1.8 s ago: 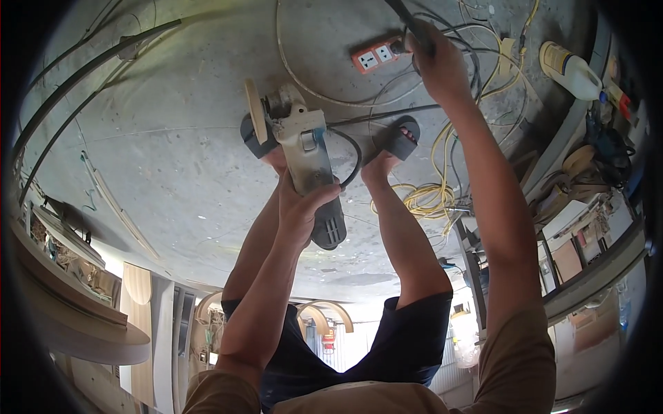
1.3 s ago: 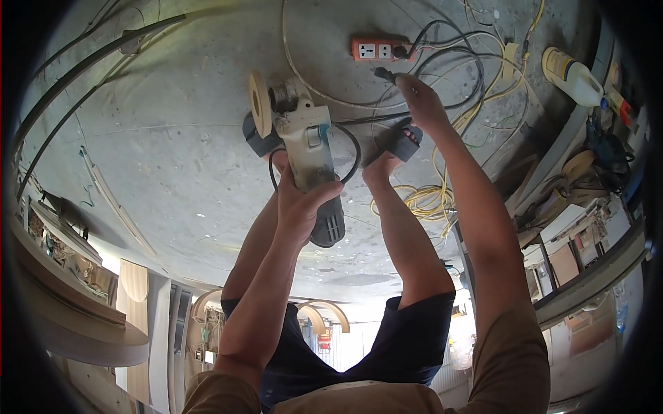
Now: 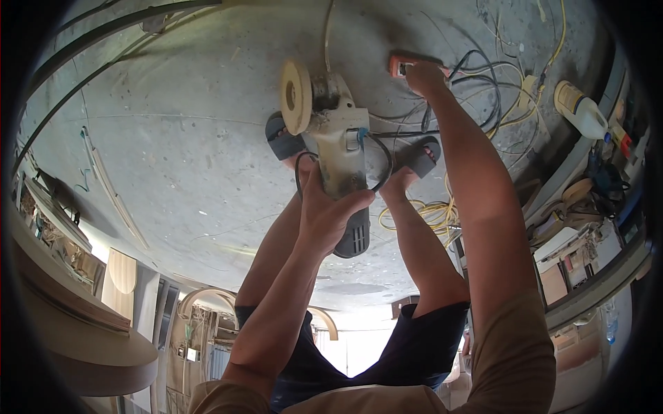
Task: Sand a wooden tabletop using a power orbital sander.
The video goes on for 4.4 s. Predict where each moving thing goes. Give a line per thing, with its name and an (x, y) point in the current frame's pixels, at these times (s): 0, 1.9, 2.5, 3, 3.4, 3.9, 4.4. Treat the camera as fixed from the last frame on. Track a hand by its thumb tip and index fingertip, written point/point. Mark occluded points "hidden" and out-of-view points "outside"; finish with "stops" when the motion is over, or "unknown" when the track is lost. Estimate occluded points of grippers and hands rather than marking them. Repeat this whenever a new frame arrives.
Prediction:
grey and blue disc sander: (337, 153) outside (159, 379) (135, 349) (124, 340) (151, 358) (166, 366)
black power cord with plug: (425, 109) (149, 329) stops
orange power strip: (412, 68) outside hidden hidden hidden hidden hidden
left hand: (369, 196)/(350, 162) outside (150, 372)/(148, 362) unknown
right hand: (410, 73)/(413, 74) outside (160, 392)/(156, 371) (131, 348)/(141, 350) (125, 343)/(130, 343) (139, 355)/(159, 358) (152, 361)/(176, 366)

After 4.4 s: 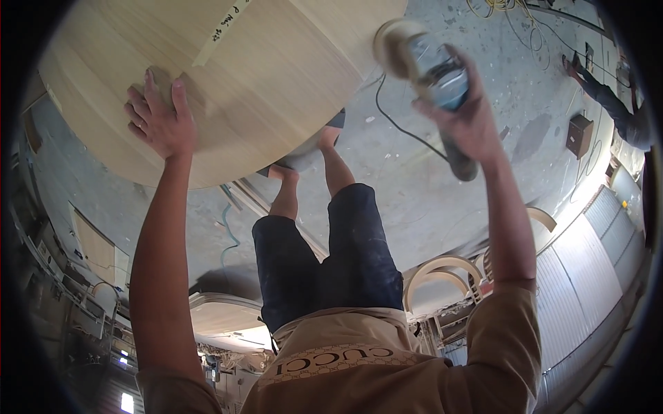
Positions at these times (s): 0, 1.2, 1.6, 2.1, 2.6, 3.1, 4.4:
grey and blue disc sander: (437, 81) (277, 195) (359, 169) (344, 169) (302, 189) (192, 216) (268, 209)
left hand: (181, 82)/(145, 73) (184, 97)/(171, 65) unknown
right hand: (415, 107)/(442, 50) (269, 222)/(301, 177) (329, 180)/(381, 141) (323, 194)/(364, 144) (279, 208)/(328, 168) (184, 235)/(208, 206) (245, 218)/(291, 191)

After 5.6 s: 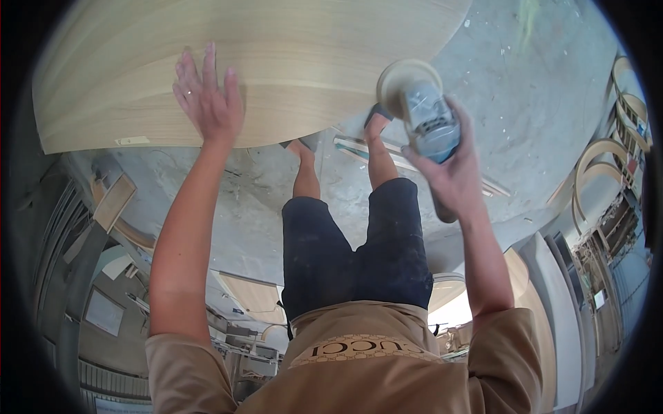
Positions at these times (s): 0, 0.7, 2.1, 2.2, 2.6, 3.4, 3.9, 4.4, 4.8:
grey and blue disc sander: (428, 122) (302, 170) (420, 115) (389, 136) (489, 90) (246, 171) (255, 176) (245, 173) (350, 170)
right hand: (410, 149)/(448, 98) (294, 199)/(328, 149) (408, 150)/(443, 100) (391, 170)/(419, 110) (468, 93)/(499, 63) (231, 193)/(265, 158) (235, 188)/(279, 162) (232, 193)/(275, 160) (321, 176)/(376, 149)

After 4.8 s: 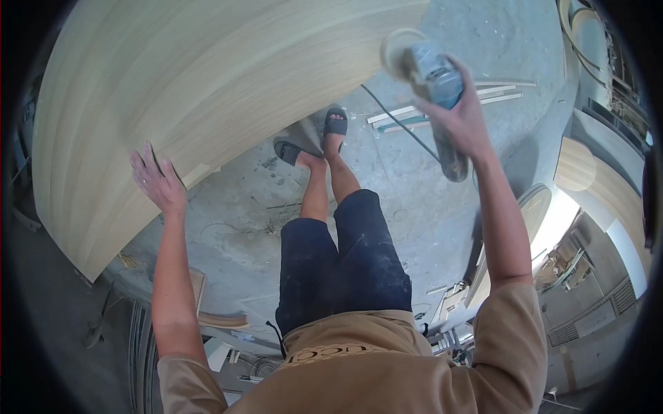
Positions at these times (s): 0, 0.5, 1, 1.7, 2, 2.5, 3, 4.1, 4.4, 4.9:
grey and blue disc sander: (436, 86) (381, 116) (472, 56) (263, 228) (197, 228) (224, 207) (216, 208) (321, 156) (357, 145) (234, 200)
left hand: (165, 158)/(146, 142) (162, 162)/(144, 147) (170, 162)/(148, 147) (155, 169)/(140, 151) (131, 175)/(115, 161) unknown
right hand: (416, 103)/(442, 59) (386, 146)/(400, 88) (463, 56)/(477, 37) (250, 249)/(281, 207) (196, 250)/(205, 213) (215, 225)/(234, 189) (216, 230)/(229, 190) (301, 178)/(344, 134) (330, 156)/(380, 123) (224, 220)/(246, 179)

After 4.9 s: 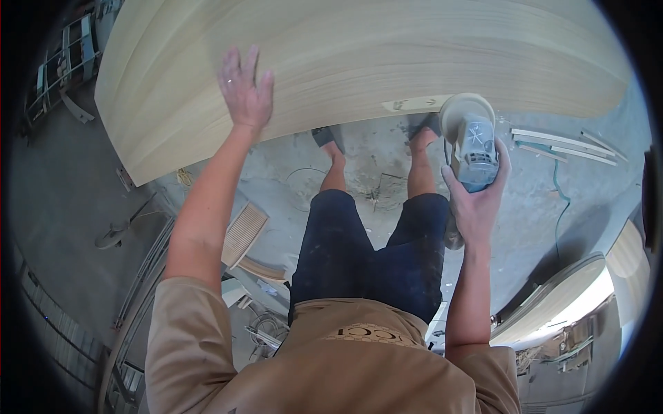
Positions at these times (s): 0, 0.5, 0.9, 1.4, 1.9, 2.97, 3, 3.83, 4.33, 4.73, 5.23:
grey and blue disc sander: (472, 152) (316, 148) (259, 160) (362, 156) (368, 154) (518, 210) (529, 217) hidden hidden hidden hidden
left hand: (271, 72)/(255, 46) (249, 83)/(248, 63) (200, 119)/(190, 106) (204, 118)/(189, 106) (215, 119)/(197, 106) (226, 122)/(208, 104) (227, 123)/(209, 104) (311, 179)/(284, 177) (371, 216)/(353, 221) (293, 232)/(288, 232) (159, 127)/(204, 106)
right hand: (448, 170)/(495, 138) (303, 166)/(332, 131) (259, 183)/(270, 149) (338, 163)/(386, 142) (346, 170)/(391, 140) (495, 205)/(535, 209) (511, 214)/(543, 219) unknown

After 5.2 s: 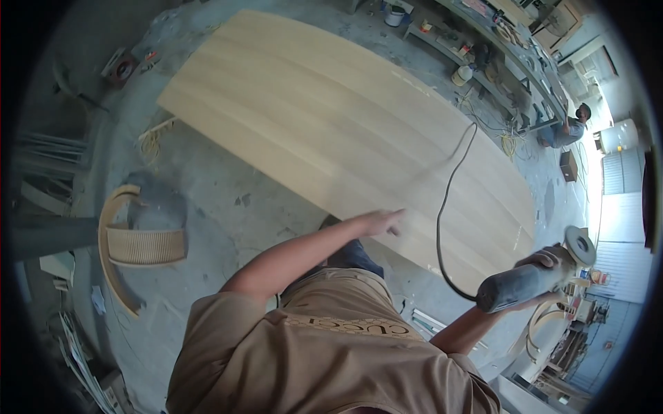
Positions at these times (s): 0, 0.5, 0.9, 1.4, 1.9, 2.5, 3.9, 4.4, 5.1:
grey and blue disc sander: (537, 277) (490, 292) (400, 334) (368, 231) (392, 211) (447, 256) (331, 187) (375, 214) (358, 213)
black power cord with plug: (440, 212) (404, 141) (344, 101) (370, 132) (388, 129) (400, 135) (349, 119) (351, 120) (323, 110)
left hand: (404, 213)/(400, 220) (392, 84)/(407, 93) (365, 74)/(373, 81) (370, 125)/(373, 138) (384, 118)/(390, 132) (398, 125)/(403, 137) (352, 111)/(356, 123) (354, 111)/(360, 125) (327, 103)/(336, 112)
right hand: (557, 300)/(560, 251) (514, 312)/(522, 270) (429, 348)/(426, 330) (353, 229)/(379, 239) (376, 216)/(404, 218) (445, 245)/(457, 261) (316, 191)/(344, 194) (365, 207)/(389, 223) (350, 205)/(374, 219)

